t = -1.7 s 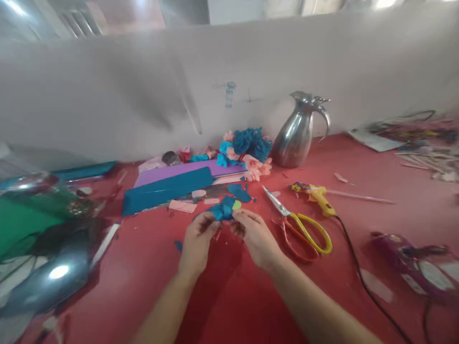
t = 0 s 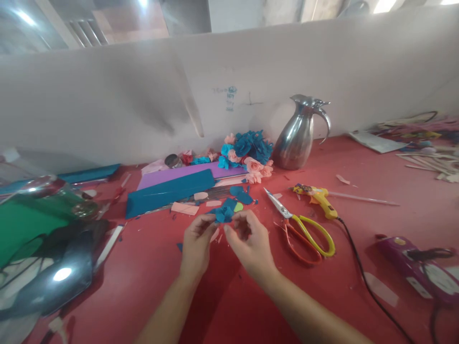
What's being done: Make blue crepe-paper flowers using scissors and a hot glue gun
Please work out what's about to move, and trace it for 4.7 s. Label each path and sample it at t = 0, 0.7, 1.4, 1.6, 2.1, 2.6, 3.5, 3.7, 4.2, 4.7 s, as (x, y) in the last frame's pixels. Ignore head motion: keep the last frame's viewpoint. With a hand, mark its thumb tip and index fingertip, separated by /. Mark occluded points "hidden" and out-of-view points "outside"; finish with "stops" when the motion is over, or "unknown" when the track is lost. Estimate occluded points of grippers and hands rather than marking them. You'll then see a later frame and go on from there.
blue crepe-paper flower: (224, 214) (217, 215) (219, 224) (218, 224) (217, 225) (219, 221) (221, 218) (220, 218) (224, 221) (226, 220)
left hand: (219, 223)/(216, 220) (220, 224)/(216, 218) (220, 227)/(219, 224) (221, 227)/(218, 228) (216, 234)/(215, 222) (224, 229)/(227, 224) (221, 226)/(223, 222) (223, 226)/(225, 227) (225, 228)/(226, 225) (227, 228)/(227, 228)
right hand: (229, 225)/(232, 224) (224, 229)/(221, 224) (222, 226)/(218, 223) (221, 227)/(217, 224) (220, 228)/(215, 224) (222, 225)/(218, 219) (230, 221)/(229, 223) (232, 224)/(231, 228) (230, 219)/(230, 220) (233, 216)/(233, 221)

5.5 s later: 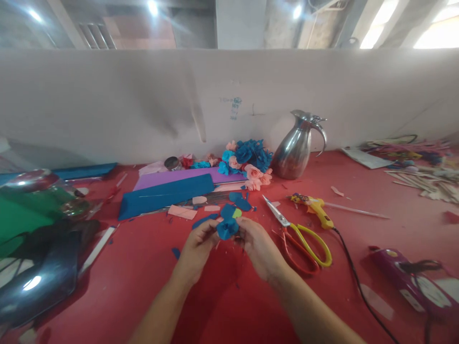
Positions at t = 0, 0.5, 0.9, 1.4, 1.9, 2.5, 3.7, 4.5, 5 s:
left hand: (225, 231)/(224, 233) (224, 230)/(223, 223) (227, 230)/(224, 222) (224, 229)/(224, 230) (219, 229)/(219, 228) (224, 232)/(223, 235) (229, 235)/(226, 240) (226, 233)/(223, 237) (218, 230)/(220, 229)
right hand: (238, 218)/(232, 227) (237, 225)/(239, 229) (236, 221)/(237, 225) (233, 222)/(236, 226) (241, 222)/(237, 217) (236, 222)/(233, 232) (234, 224)/(228, 233) (236, 228)/(235, 230) (234, 233)/(233, 227)

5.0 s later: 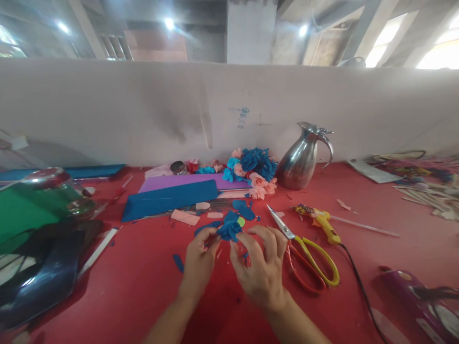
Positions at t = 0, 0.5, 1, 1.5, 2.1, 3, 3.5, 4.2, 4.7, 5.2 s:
blue crepe-paper flower: (229, 230) (227, 228) (230, 237) (240, 255) (237, 242) (230, 227) (230, 227) (232, 232) (231, 228) (233, 227)
left hand: (221, 237)/(223, 237) (220, 237)/(221, 239) (226, 239)/(225, 237) (233, 248)/(233, 254) (233, 244)/(231, 247) (229, 240)/(230, 236) (230, 239)/(231, 232) (228, 242)/(230, 234) (229, 242)/(230, 236) (236, 247)/(236, 228)
right hand: (239, 242)/(238, 236) (240, 242)/(237, 238) (239, 250)/(232, 248) (244, 245)/(243, 251) (258, 223)/(252, 223) (230, 240)/(227, 236) (232, 240)/(233, 238) (252, 228)/(239, 232) (249, 229)/(245, 225) (231, 240)/(229, 244)

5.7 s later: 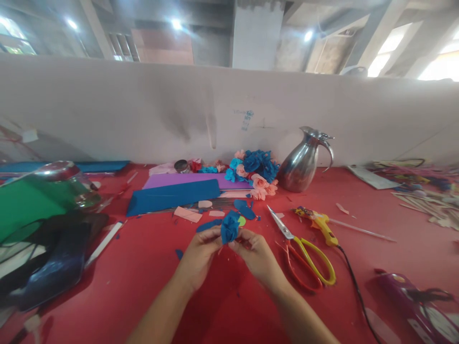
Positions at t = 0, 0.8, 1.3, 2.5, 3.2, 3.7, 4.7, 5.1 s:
blue crepe-paper flower: (229, 228) (231, 239) (236, 238) (229, 225) (227, 220) (233, 221) (221, 219) (220, 219)
yellow hot glue gun: (320, 221) (320, 221) (320, 221) (320, 221) (320, 221) (320, 221) (321, 211) (273, 219)
left hand: (230, 238)/(233, 231) (232, 243)/(237, 239) (235, 244)/(239, 237) (230, 237)/(231, 235) (228, 231)/(228, 228) (235, 236)/(235, 230) (222, 230)/(218, 237) (219, 229)/(215, 236)
right hand: (227, 240)/(223, 240) (243, 227)/(237, 237) (243, 228)/(241, 238) (236, 237)/(234, 241) (236, 233)/(235, 237) (235, 235)/(234, 237) (315, 216)/(319, 220) (268, 227)/(269, 228)

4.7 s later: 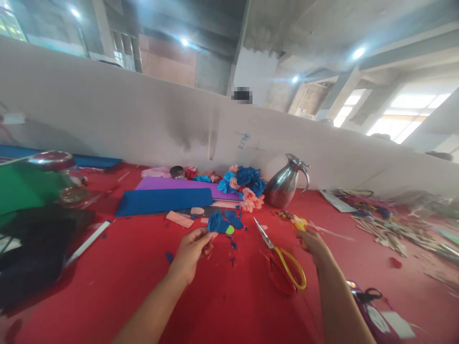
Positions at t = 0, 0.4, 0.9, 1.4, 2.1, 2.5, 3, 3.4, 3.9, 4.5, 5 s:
blue crepe-paper flower: (217, 224) (216, 223) (215, 222) (216, 222) (216, 223) (219, 228) (219, 228) (218, 228) (219, 226) (219, 221) (228, 225)
yellow hot glue gun: (299, 224) (262, 225) (247, 231) (250, 229) (251, 230) (249, 231) (245, 233) (247, 233) (249, 233) (297, 232) (300, 235)
left hand: (217, 233)/(213, 240) (215, 232)/(209, 239) (216, 233)/(211, 239) (217, 233)/(212, 239) (216, 235)/(210, 240) (219, 237)/(214, 242) (219, 237)/(214, 242) (219, 237)/(214, 243) (218, 237)/(214, 243) (217, 232)/(213, 237) (227, 238)/(224, 245)
right hand: (294, 229)/(297, 232) (257, 234)/(257, 235) (246, 239)/(246, 241) (248, 238)/(246, 236) (250, 238)/(248, 238) (248, 243)/(248, 239) (245, 245)/(245, 243) (246, 244)/(245, 242) (250, 244)/(251, 243) (299, 233)/(302, 239) (229, 235)/(222, 235)

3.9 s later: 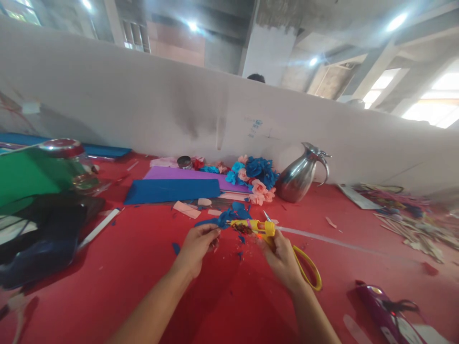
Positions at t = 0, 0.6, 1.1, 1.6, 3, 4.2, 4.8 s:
blue crepe-paper flower: (226, 219) (226, 214) (235, 218) (236, 221) (236, 221) (235, 221) (235, 227)
yellow hot glue gun: (259, 228) (312, 228) (318, 233) stops
left hand: (224, 230)/(220, 236) (223, 225)/(219, 229) (234, 232)/(231, 239) (235, 232)/(235, 236) (232, 229)/(232, 228) (231, 231)/(229, 227) (226, 235)/(227, 221)
right hand: (259, 239)/(260, 238) (313, 230)/(316, 235) (236, 229)/(229, 228) (237, 229)/(231, 227) (238, 230)/(238, 232) (231, 234)/(229, 234) (239, 235)/(231, 233)

